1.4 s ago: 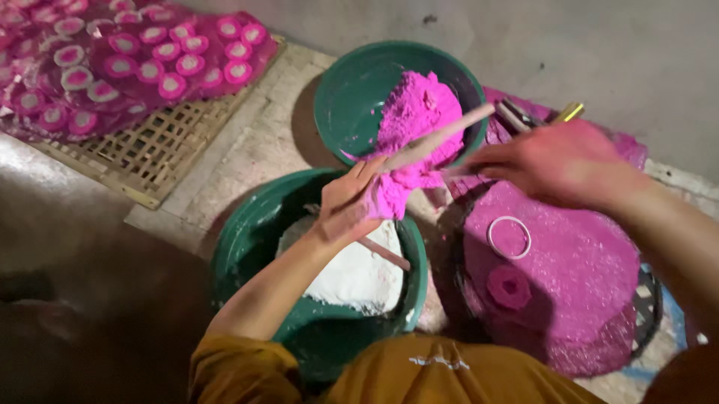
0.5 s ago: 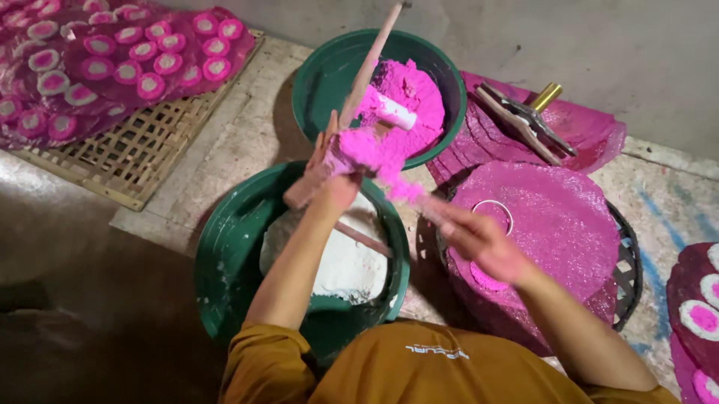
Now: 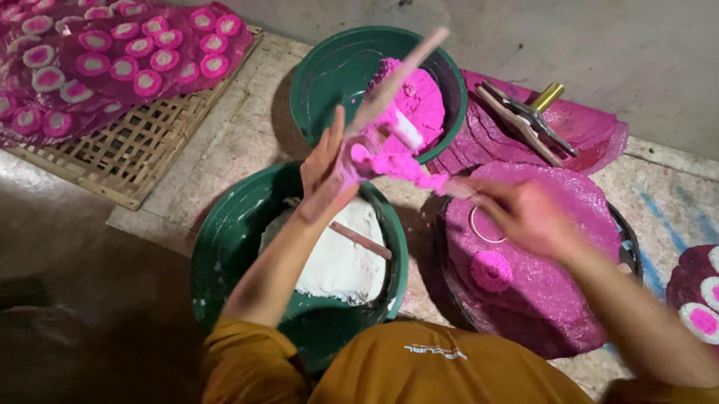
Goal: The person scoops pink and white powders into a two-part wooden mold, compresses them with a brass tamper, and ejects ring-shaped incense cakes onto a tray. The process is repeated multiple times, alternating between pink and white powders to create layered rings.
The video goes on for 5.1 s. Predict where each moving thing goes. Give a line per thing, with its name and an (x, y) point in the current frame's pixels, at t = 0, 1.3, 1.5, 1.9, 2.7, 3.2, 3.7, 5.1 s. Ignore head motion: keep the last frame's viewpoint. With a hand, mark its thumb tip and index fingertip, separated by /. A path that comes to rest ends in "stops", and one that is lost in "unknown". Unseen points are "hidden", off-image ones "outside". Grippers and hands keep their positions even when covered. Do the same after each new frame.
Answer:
wooden dough press with brass nozzle: (362, 151) (369, 190) (351, 172) (352, 148) (336, 121) (425, 164) (451, 305) (660, 275)
wooden-handled spatula with pink tip: (466, 191) (469, 207) (502, 203) (414, 203) (414, 186) (399, 162) (383, 138) (383, 138)
round black tray lined with pink mesh: (537, 249) (537, 249) (537, 249) (537, 249) (537, 249) (537, 249) (537, 249) (515, 235)
left hand: (374, 151)/(342, 103) (376, 192)/(377, 155) (369, 175)/(363, 154) (366, 144)/(352, 117) (351, 144)/(344, 122) (401, 214)/(430, 190) (434, 321)/(454, 290) (448, 271)/(422, 242)
right hand: (458, 197)/(441, 169) (429, 209)/(408, 185) (480, 218)/(463, 200) (427, 223)/(410, 187) (425, 197)/(415, 173) (485, 82)/(455, 48) (527, 354)/(511, 330) (617, 350)/(627, 319)

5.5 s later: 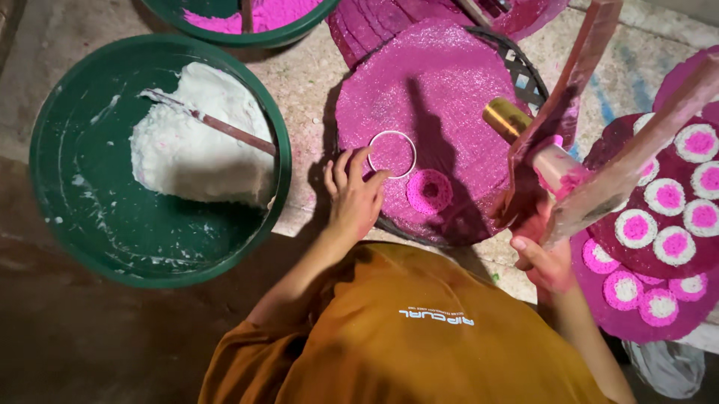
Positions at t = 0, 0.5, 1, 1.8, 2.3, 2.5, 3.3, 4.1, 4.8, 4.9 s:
wooden dough press with brass nozzle: (562, 168) (430, 199) (442, 139) (411, 140) (398, 130) (408, 141) (596, 175) (588, 174) (442, 135) (427, 126)
white plastic ring: (391, 155) (385, 164) (385, 164) (385, 164) (385, 164) (385, 164) (403, 122) (404, 140) (396, 149) (396, 149)
round black tray lined with pink mesh: (438, 132) (438, 132) (438, 132) (438, 132) (438, 132) (438, 132) (438, 132) (457, 134) stops
left hand: (382, 190)/(389, 176) (330, 111)/(393, 89) (330, 96)/(346, 65) (323, 92)/(335, 85) (305, 63)/(325, 65) (327, 83)/(346, 85) (408, 154)/(392, 80) (385, 180)/(398, 165) (338, 61)/(374, 71) (325, 61)/(355, 74)
right hand: (516, 248)/(517, 200) (495, 217)/(451, 236) (510, 156)/(485, 188) (456, 155)/(450, 192) (436, 151)/(439, 180) (457, 161)/(456, 197) (654, 228)/(564, 207) (632, 231)/(554, 207) (485, 149)/(474, 189) (470, 140)/(476, 184)

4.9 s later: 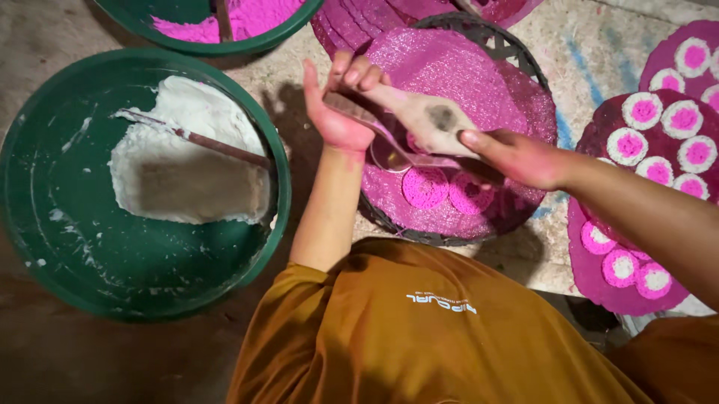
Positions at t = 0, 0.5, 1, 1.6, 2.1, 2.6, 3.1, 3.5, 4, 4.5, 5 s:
wooden dough press with brass nozzle: (421, 126) (412, 120) (402, 128) (552, 102) (592, 145) (591, 141) (589, 136) (605, 146) (602, 155) (569, 132) (560, 136)
white plastic ring: (393, 150) (393, 150) (393, 150) (394, 148) (396, 92) (402, 112) outside (434, 85) (402, 118) (410, 116) (393, 134)
round black tray lined with pink mesh: (452, 129) (452, 129) (452, 129) (452, 129) (452, 129) (469, 134) (467, 135) (467, 135) (443, 135) (447, 127) (447, 127)
left hand: (305, 64)/(340, 76) (311, 70)/(331, 83) (306, 69)/(327, 83) (397, 178)/(396, 107) (392, 107)/(369, 48) (377, 144)/(382, 116) (317, 15)/(315, 9) (424, 122)/(427, 115) (352, 141)/(351, 121) (391, 155)/(397, 135) (380, 159)/(382, 153)
right hand: (469, 137)/(475, 180) (445, 134)/(455, 150) (438, 140)/(448, 159) (602, 139)/(539, 148) (631, 194)/(560, 192) (628, 189)/(560, 186) (622, 188)/(552, 171) (630, 195)/(568, 172) (626, 204)/(562, 189) (603, 187)/(536, 181) (594, 187)/(531, 179)

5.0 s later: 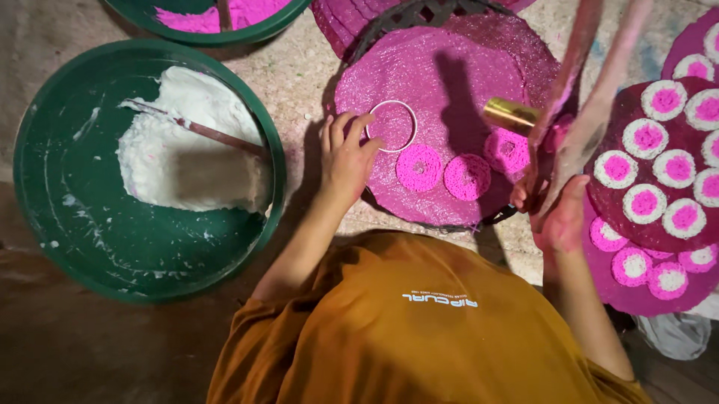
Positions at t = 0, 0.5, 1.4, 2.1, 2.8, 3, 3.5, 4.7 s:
wooden dough press with brass nozzle: (559, 129) (416, 113) (379, 95) (509, 79) (577, 138) stops
white plastic ring: (391, 126) (378, 130) (378, 130) (385, 131) (390, 131) (391, 131) (389, 132) (408, 80)
left hand: (379, 150)/(380, 144) (324, 42)/(348, 52) (293, 46)/(305, 63) (397, 133)/(404, 113) (402, 147)/(404, 146) (393, 145)/(395, 143) (385, 159)/(402, 135) (424, 125)/(418, 34)
right hand: (593, 181)/(530, 173) (460, 114)/(463, 156) (411, 102)/(421, 106) (550, 98)/(525, 131) (611, 178)/(553, 185) (611, 183)/(551, 188) (608, 185)/(548, 188) (596, 193)/(544, 191)

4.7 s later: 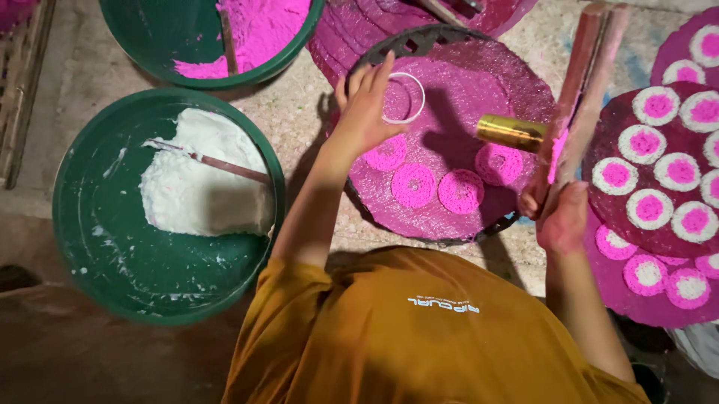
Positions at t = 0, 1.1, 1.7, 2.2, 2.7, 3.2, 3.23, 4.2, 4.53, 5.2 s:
wooden dough press with brass nozzle: (562, 137) (287, 377) (145, 80) (103, 50) (113, 60) (113, 56) (114, 55) outside outside (223, 3)
wooden-handled spatula with pink tip: (227, 39) (227, 39) hidden hidden outside outside outside outside outside outside
white plastic ring: (400, 98) (413, 80) stops
left hand: (413, 136)/(396, 54) (257, 378)/(274, 349) (176, 125)/(187, 114) (135, 86)/(130, 67) (133, 108)/(128, 88) (139, 105)/(144, 90) (137, 103)/(144, 87) outside (168, 38)/(176, 17) (220, 17)/outside
right hand: (584, 185)/(535, 188) (363, 375)/(381, 331) outside outside outside outside outside outside outside (284, 9)/outside

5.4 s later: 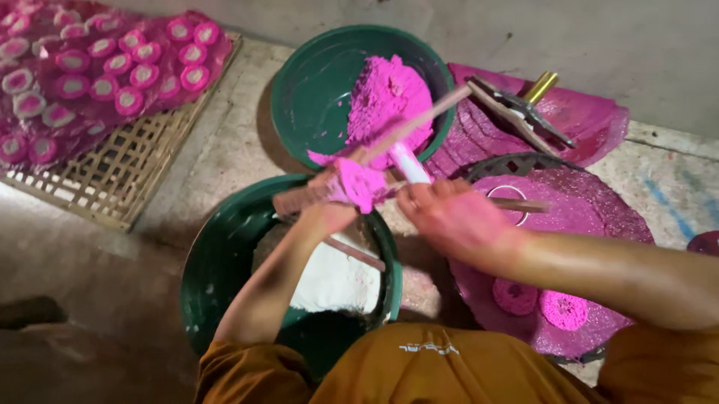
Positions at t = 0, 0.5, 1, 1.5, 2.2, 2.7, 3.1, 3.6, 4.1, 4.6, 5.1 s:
wooden dough press with brass nozzle: (359, 177) (344, 146) (367, 157) (344, 148) (352, 149) (376, 172) (260, 149) (438, 225) (505, 324) (602, 290) (691, 312)
wooden-handled spatula with pink tip: (466, 199) (405, 202) (470, 170) (411, 184) (399, 206) (482, 165) (465, 164) (388, 129) stops
left hand: (372, 190)/(372, 161) (356, 152)/(324, 110) (368, 167)/(355, 123) (354, 150)/(328, 115) (355, 158)/(322, 110) (381, 182)/(356, 131) (287, 172)/(287, 155) (420, 262)/(433, 247) (512, 338)/(524, 322) (514, 265)/(527, 225) (454, 248)/(446, 228)
right hand: (427, 210)/(403, 184) (413, 214)/(403, 189) (427, 184)/(416, 175) (416, 196)/(403, 179) (406, 216)/(399, 193) (430, 184)/(425, 177) (438, 174)/(432, 154) (512, 174)/(532, 100) (549, 354)/(552, 347) (623, 391)/(582, 334) (656, 394)/(635, 349)

